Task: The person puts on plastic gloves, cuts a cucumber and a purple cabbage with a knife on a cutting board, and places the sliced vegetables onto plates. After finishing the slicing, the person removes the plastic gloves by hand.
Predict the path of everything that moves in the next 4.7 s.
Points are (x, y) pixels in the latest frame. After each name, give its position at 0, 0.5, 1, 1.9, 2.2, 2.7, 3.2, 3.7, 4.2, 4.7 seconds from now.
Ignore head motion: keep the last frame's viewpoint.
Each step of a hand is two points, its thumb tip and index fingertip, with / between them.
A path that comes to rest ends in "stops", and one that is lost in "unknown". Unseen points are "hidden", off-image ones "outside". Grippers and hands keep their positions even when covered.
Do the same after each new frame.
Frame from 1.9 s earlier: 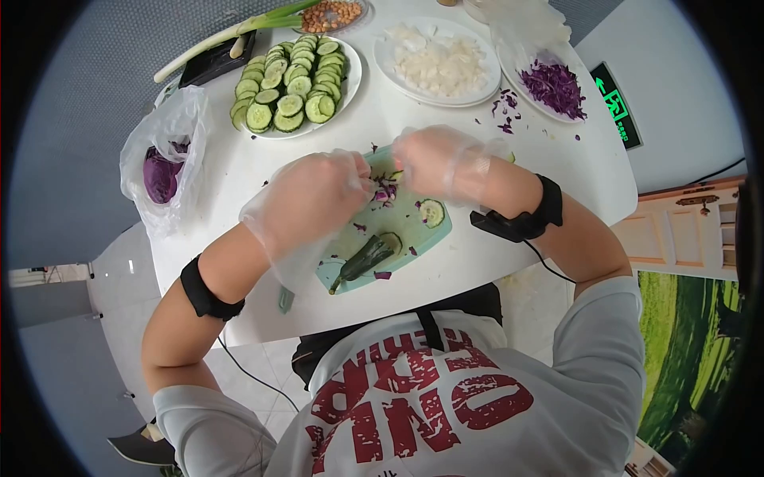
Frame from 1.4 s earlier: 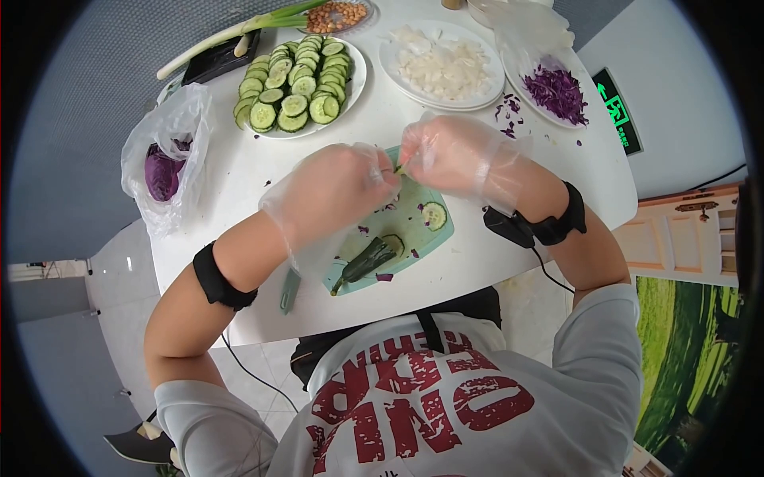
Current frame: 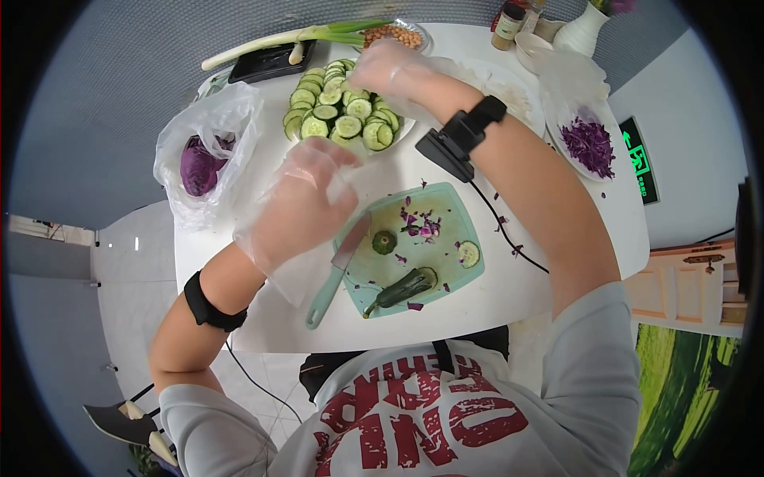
thin cucumber slice: (353, 83) (335, 82) hidden hidden hidden hidden hidden hidden hidden hidden
pale round cucumber slice: (468, 254) (468, 254) (468, 254) (467, 252) (471, 256) (484, 237) (435, 192) hidden hidden hidden
left hand: (343, 187)/(351, 164) (359, 209)/(357, 200) (375, 218)/(374, 204) (434, 261)/(462, 247) (421, 254)/(449, 241) (449, 247)/(459, 226) (430, 206)/(420, 197) (327, 115)/(314, 116) (319, 106)/(307, 90) (314, 284)/(319, 256)
right hand: (357, 88)/(362, 80) (341, 75)/(349, 74) (424, 160)/(421, 151) (473, 259)/(477, 247) (480, 255)/(482, 248) (490, 243)/(491, 236) (440, 196)/(444, 195) (356, 104)/(363, 111) (398, 143)/(407, 143) (465, 281)/(466, 259)

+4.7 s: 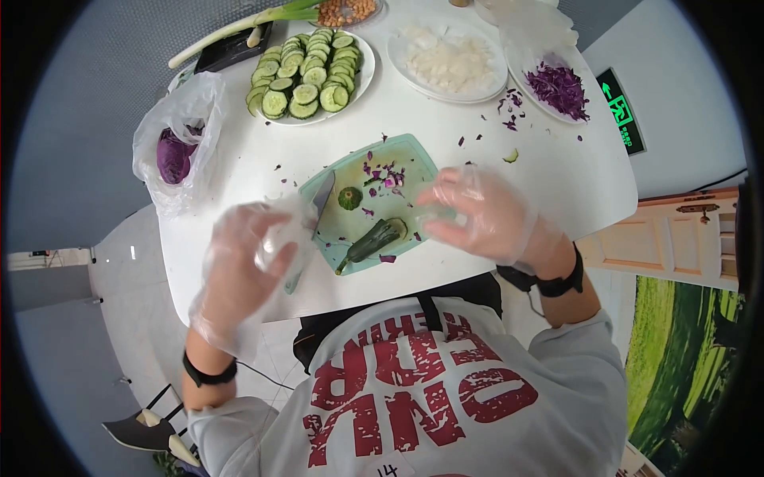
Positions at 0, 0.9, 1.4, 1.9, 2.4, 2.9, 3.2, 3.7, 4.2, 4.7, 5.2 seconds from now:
knife with teal handle: (310, 227) (310, 227) (306, 228) (304, 224) (297, 229) (297, 237) (315, 235) (328, 238) (347, 246) stops
long cucumber piece with stem: (371, 242) (378, 239) (473, 167) (461, 168) stops
small round cucumber end: (350, 198) (350, 198) (350, 198) (350, 198) (346, 198) (364, 202) (382, 210) (380, 221) (378, 220) (373, 208) (372, 209)
left hand: (282, 244)/(282, 215) (295, 248)/(286, 228) (303, 250)/(293, 231) (296, 238)/(291, 228) (293, 242)/(285, 232) (292, 251)/(285, 242) (306, 252)/(300, 242) (319, 255)/(315, 247) (335, 263)/(330, 254) stops
right hand: (430, 225)/(430, 203) (400, 244)/(383, 224) (481, 178)/(481, 159) (466, 179)/(466, 158) (361, 205)/(352, 192) (371, 203)/(361, 194) (385, 220)/(385, 201) (402, 232)/(400, 207) (391, 229)/(395, 209) (386, 223)/(391, 205) (389, 218)/(389, 205)

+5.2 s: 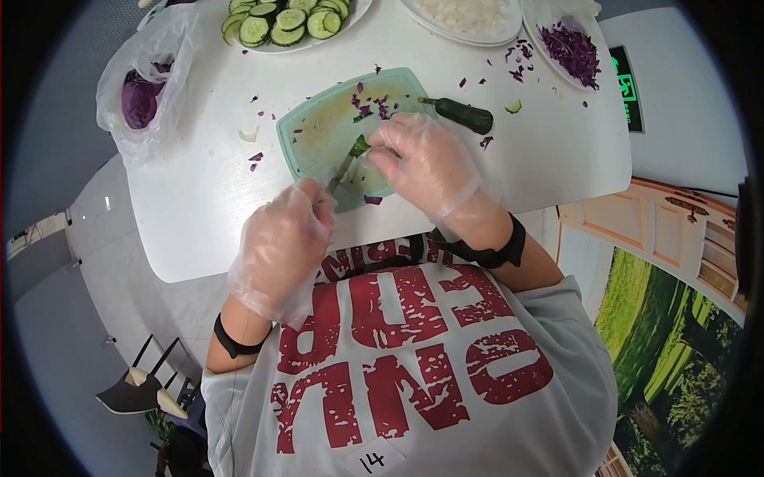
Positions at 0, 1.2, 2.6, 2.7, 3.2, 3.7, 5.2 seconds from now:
knife with teal handle: (333, 185) (335, 176) (335, 178) (335, 178) (332, 179) (336, 179) (342, 172)
left hand: (321, 205)/(314, 195) (327, 201)/(321, 179) (330, 196)/(325, 197) (330, 196)/(325, 197) (330, 196)/(320, 203) (329, 198)/(322, 203) (333, 192)/(331, 190)

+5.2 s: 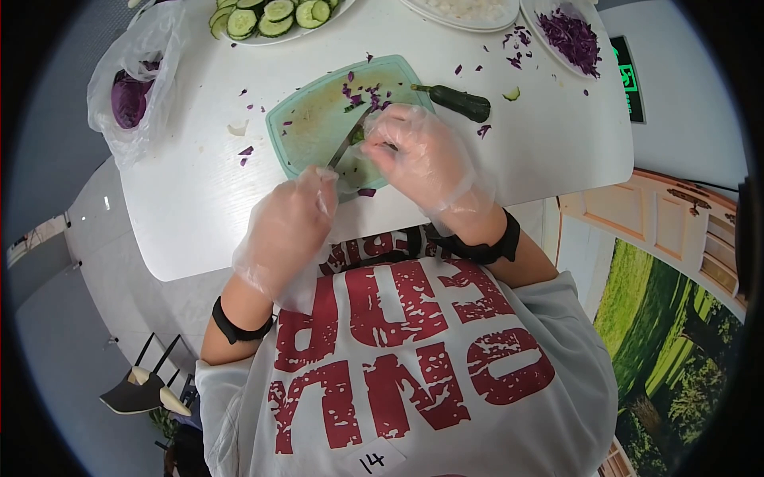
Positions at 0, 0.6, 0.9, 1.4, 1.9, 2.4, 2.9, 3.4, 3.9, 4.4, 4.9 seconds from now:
knife with teal handle: (333, 163) (337, 159) (333, 164) (327, 162) (324, 159) (324, 159) (327, 158) (328, 156) (331, 154) (331, 153) (281, 154)
left hand: (325, 185)/(322, 182) (326, 182)/(325, 174) (324, 184)/(320, 181) (319, 181)/(316, 180) (319, 176)/(315, 175) (318, 177)/(314, 177) (321, 177)/(319, 174) (320, 177)/(319, 173) (324, 175)/(319, 172) (323, 173)/(319, 172) (283, 171)/(271, 183)
right hand: (371, 148)/(378, 144) (372, 148)/(381, 142) (369, 148)/(379, 143) (360, 146)/(371, 123) (358, 143)/(366, 130) (361, 135)/(368, 136) (360, 139)/(366, 135) (364, 136)/(368, 137) (362, 136)/(366, 136) (361, 136)/(368, 133) (380, 133)/(385, 128)

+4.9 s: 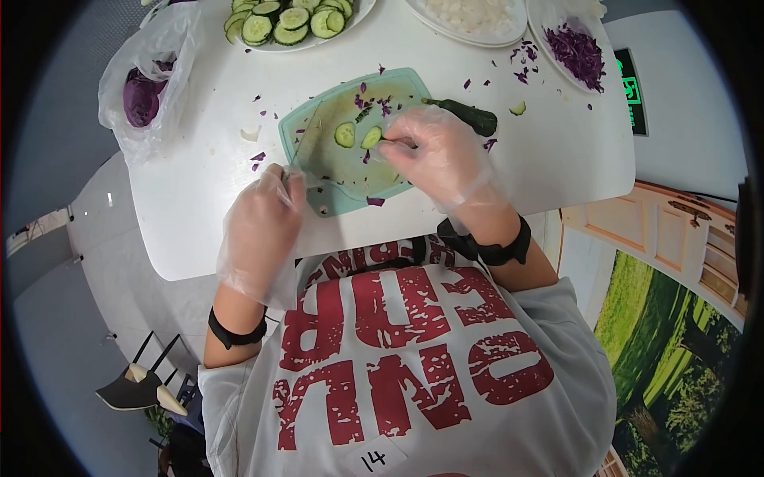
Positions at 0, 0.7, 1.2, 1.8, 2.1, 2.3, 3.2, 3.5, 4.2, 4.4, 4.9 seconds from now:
small cucumber slice: (345, 135) (337, 111) (332, 88) (326, 58) (323, 41) outside hidden hidden hidden hidden hidden
left hand: (296, 178)/(283, 189) (295, 178)/(286, 172) (300, 180)/(281, 168) (285, 196)/(256, 154) (261, 129)/(246, 83) (273, 62)/(258, 28) (259, 38)/(229, 16) (254, 48)/(226, 21) (246, 184)/(241, 152) (271, 184)/(261, 151) (292, 183)/(278, 170)
right hand: (391, 145)/(396, 140) (354, 135)/(351, 121) (359, 130)/(357, 120) (367, 125)/(380, 118) (331, 46)/(345, 41) outside outside outside (403, 119)/(416, 114) (416, 157)/(421, 138) (396, 158)/(389, 130)

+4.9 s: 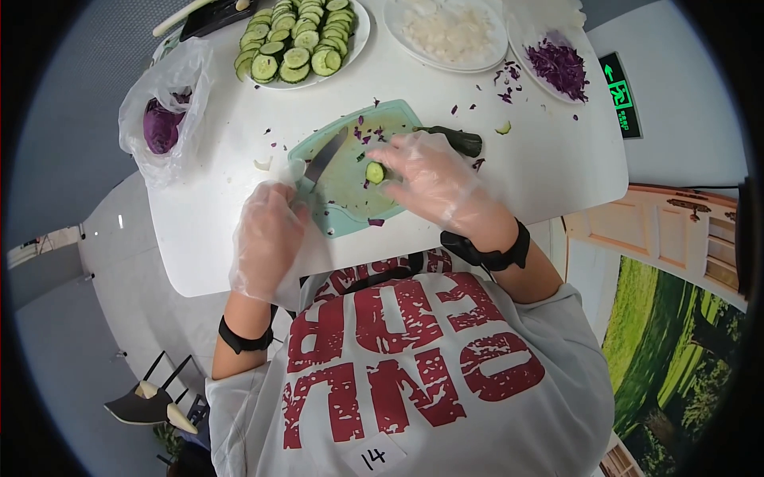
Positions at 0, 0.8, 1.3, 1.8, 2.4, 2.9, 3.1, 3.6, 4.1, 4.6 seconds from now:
knife with teal handle: (307, 181) (306, 180) (317, 191) (324, 187) (319, 187) (319, 184) (318, 185) (316, 186) (308, 181) (317, 187)
small round cucumber end: (376, 173) (378, 166) (369, 164) (356, 151) (359, 157) (352, 164) (344, 163) (333, 162) stops
left hand: (301, 207)/(289, 195) (301, 206)/(294, 181) (313, 215)/(315, 185) (320, 210)/(323, 179) (320, 198)/(318, 182) (310, 202)/(302, 188) (308, 206)/(301, 194) (313, 203)/(305, 193) (303, 205)/(298, 194) (313, 210)/(307, 203)
right hand: (391, 182)/(384, 157) (376, 175)/(388, 163) (371, 174)/(373, 162) (361, 146)/(356, 148) (366, 161)/(371, 146) (363, 165)/(362, 150) (359, 164)/(358, 155) (350, 166)/(345, 152) stops

